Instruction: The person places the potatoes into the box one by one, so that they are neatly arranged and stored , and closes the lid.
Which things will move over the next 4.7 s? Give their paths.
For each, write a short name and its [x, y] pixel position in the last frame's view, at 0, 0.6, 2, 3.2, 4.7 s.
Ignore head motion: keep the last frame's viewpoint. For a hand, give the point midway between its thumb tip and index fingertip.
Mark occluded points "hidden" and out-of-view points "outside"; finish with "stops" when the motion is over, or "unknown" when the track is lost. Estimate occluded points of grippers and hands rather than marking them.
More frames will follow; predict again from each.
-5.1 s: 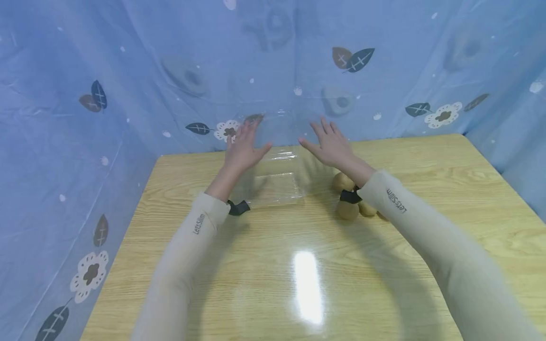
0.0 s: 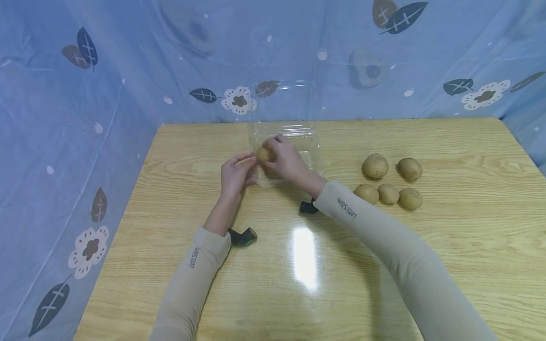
large brown potato: [375, 166] [375, 166] [375, 166] [375, 166] [351, 142]
right hand: [264, 155] [266, 155] [311, 143] [372, 161] [346, 142]

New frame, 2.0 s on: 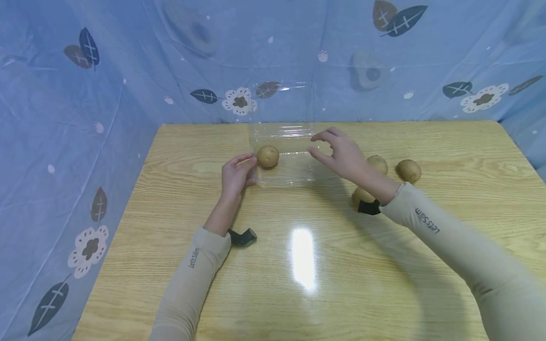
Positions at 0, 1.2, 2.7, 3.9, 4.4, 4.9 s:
large brown potato: [377, 166] [374, 168] [350, 144] [290, 152] stops
right hand: [311, 145] [372, 163] [346, 143] [285, 152] stops

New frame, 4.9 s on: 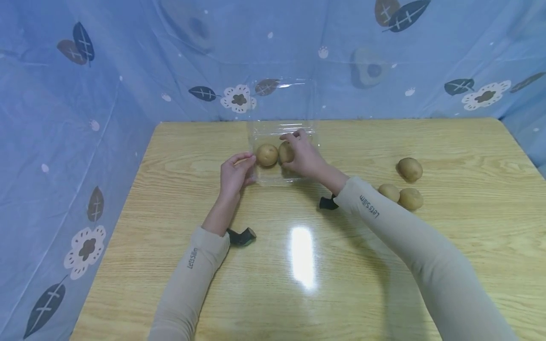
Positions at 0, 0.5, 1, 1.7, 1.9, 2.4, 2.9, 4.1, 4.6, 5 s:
dark oval potato: [409, 170] [409, 170] [409, 170] [409, 170] [409, 170] [417, 165] [418, 165] [329, 147] [305, 150] [304, 150]
right hand: [283, 152] [283, 153] [303, 146] [371, 153] [391, 159] [411, 165] [414, 167] [325, 148] [302, 153] [302, 151]

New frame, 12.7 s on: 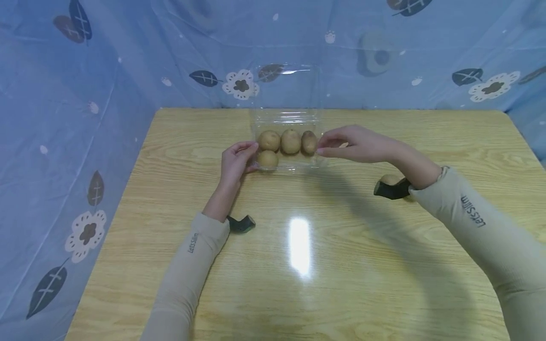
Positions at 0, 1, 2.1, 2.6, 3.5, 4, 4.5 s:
small tan potato: [390, 181] [391, 183] [388, 181] [358, 169] [294, 153] [287, 157] [285, 157]
right hand: [321, 152] [392, 182] [387, 182] [357, 169] [292, 154] [285, 156] [283, 157]

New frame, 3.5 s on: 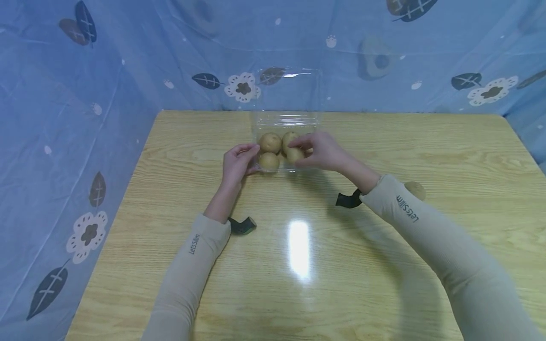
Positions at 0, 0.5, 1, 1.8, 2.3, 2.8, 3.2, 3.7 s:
right hand: [294, 156] [287, 158] [285, 159] [286, 158] [288, 156] [296, 159] [315, 160] [350, 168]

